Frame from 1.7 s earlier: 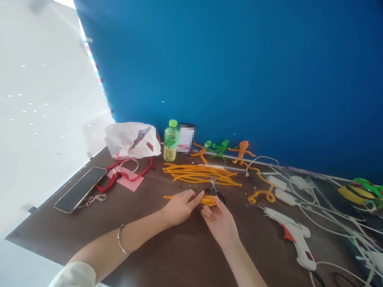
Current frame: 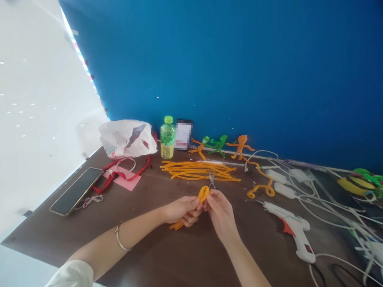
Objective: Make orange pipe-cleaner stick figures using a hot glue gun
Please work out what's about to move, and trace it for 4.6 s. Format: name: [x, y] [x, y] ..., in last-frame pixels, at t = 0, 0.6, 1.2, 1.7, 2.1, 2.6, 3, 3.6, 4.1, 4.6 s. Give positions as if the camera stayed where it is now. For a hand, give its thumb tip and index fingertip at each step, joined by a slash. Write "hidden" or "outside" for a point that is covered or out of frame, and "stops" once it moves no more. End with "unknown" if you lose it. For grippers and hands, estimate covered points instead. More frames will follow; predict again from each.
looped orange pipe-cleaner bundle: [203, 195] [203, 196] [203, 196] [205, 206] [195, 184] [200, 196] stops
left hand: [202, 199]/[198, 208] [199, 195]/[196, 206] [200, 198]/[194, 209] [202, 208]/[189, 213] [193, 190]/[191, 200] [190, 201]/[189, 204] [195, 203]/[192, 204] [196, 201]/[195, 209] [196, 196]/[194, 206] [194, 200]/[192, 203]
right hand: [207, 196]/[207, 195] [210, 194]/[208, 200] [215, 193]/[209, 192] [216, 198]/[211, 204] [214, 195]/[212, 197] [207, 198]/[205, 198] [209, 197]/[207, 200] [208, 196]/[206, 199] [209, 196]/[208, 200] [206, 197]/[204, 206]

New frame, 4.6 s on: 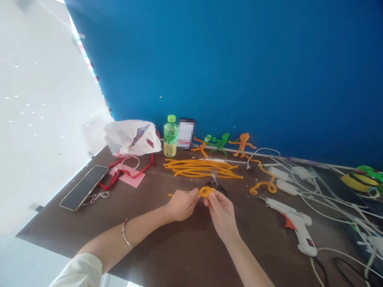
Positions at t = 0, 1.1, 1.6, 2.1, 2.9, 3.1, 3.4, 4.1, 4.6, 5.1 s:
looped orange pipe-cleaner bundle: [203, 192] [201, 196] [203, 198] [205, 192] [205, 191] [206, 195] [205, 193] [205, 192] [208, 196] [209, 199]
left hand: [198, 196]/[195, 200] [194, 198]/[192, 197] [192, 197]/[193, 196] [200, 193]/[202, 203] [203, 194]/[198, 204] [204, 196]/[196, 206] [202, 196]/[192, 204] [204, 200]/[207, 207] [205, 199]/[207, 209] [207, 203]/[211, 214]
right hand: [210, 193]/[208, 201] [208, 200]/[199, 196] [210, 194]/[207, 196] [216, 195]/[209, 194] [212, 193]/[211, 189] [209, 195]/[209, 193] [209, 194]/[209, 192] [210, 192]/[210, 193] [218, 191]/[210, 195] [217, 190]/[212, 197]

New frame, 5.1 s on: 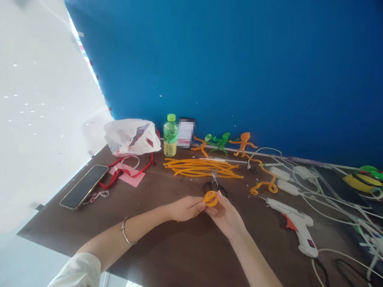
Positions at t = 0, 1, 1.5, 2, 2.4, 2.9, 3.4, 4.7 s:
looped orange pipe-cleaner bundle: [209, 199] [205, 200] [208, 197] [207, 197] [206, 199] [206, 197] [202, 190] hidden
left hand: [207, 203]/[211, 213] [199, 204]/[203, 204] [202, 198]/[197, 204] [203, 205]/[197, 201] [196, 201]/[195, 200] [200, 202]/[196, 198] [202, 194]/[198, 204] unknown
right hand: [217, 190]/[211, 196] [209, 195]/[208, 198] [214, 189]/[212, 194] [214, 192]/[210, 193] [213, 195]/[212, 200] [211, 192]/[211, 198] [211, 193]/[207, 190] [187, 178]/[180, 172]

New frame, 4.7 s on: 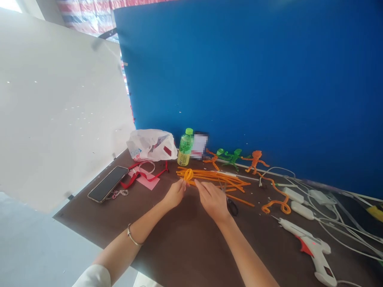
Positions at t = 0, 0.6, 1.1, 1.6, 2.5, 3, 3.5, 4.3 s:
looped orange pipe-cleaner bundle: hidden [207, 186] [204, 184] [200, 184] [202, 184] [200, 186] [216, 215] [203, 188]
single orange pipe cleaner: [220, 187] [222, 188] [221, 187] [219, 187] [220, 188] [233, 196] [234, 180] [249, 211]
right hand: [202, 187]/[195, 181] [206, 194]/[202, 191] [203, 196]/[200, 189] [205, 194]/[201, 191] [212, 193]/[209, 194] [210, 193]/[207, 196] [211, 198]/[213, 202] [205, 201]/[200, 201]

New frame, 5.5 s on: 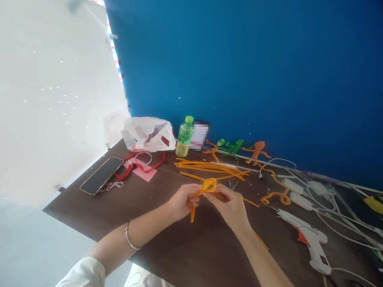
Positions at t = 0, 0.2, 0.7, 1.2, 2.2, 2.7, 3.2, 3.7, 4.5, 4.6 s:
looped orange pipe-cleaner bundle: [207, 187] [209, 191] [215, 200] [213, 196] [213, 190] [213, 190] [216, 198] [213, 199] [205, 183] [206, 183]
single orange pipe cleaner: [251, 230] [202, 197] [206, 205] [206, 203] [246, 236] [247, 239] [211, 202] [227, 194] [241, 221] [242, 215]
left hand: [202, 187]/[201, 191] [204, 192]/[202, 196] [210, 199]/[209, 204] [210, 195]/[207, 204] [209, 193]/[205, 195] [209, 193]/[207, 195] [210, 200]/[208, 202] [206, 201]/[209, 202] [201, 184]/[198, 186] [201, 184]/[199, 187]
right hand: [204, 192]/[204, 191] [206, 195]/[204, 188] [211, 201]/[204, 196] [210, 200]/[205, 198] [210, 195]/[208, 198] [210, 194]/[208, 195] [211, 200]/[211, 201] [217, 192]/[217, 198] [209, 198]/[201, 189] [209, 198]/[201, 190]

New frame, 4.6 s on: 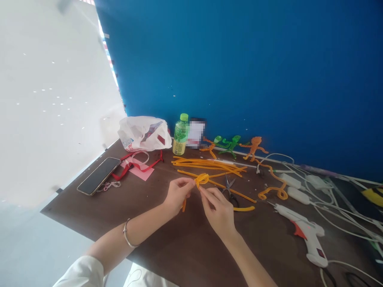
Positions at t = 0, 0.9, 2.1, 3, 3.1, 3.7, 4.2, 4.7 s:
looped orange pipe-cleaner bundle: [201, 180] [210, 197] [197, 175] [201, 180] [201, 180] [206, 195] [195, 173] [193, 170]
single orange pipe cleaner: [237, 210] [245, 194] [210, 183] [211, 184] [210, 184] [203, 183] [235, 195] [234, 200]
left hand: [196, 181]/[195, 184] [202, 194]/[199, 196] [192, 176]/[191, 180] [196, 181]/[197, 185] [196, 181]/[197, 187] [201, 197]/[202, 198] [190, 176]/[192, 174] [188, 172]/[190, 173]
right hand: [204, 194]/[197, 187] [206, 192]/[205, 195] [200, 185]/[198, 184] [205, 186]/[202, 188] [204, 187]/[201, 188] [206, 178]/[206, 184] [202, 182]/[198, 183] [200, 181]/[195, 181]

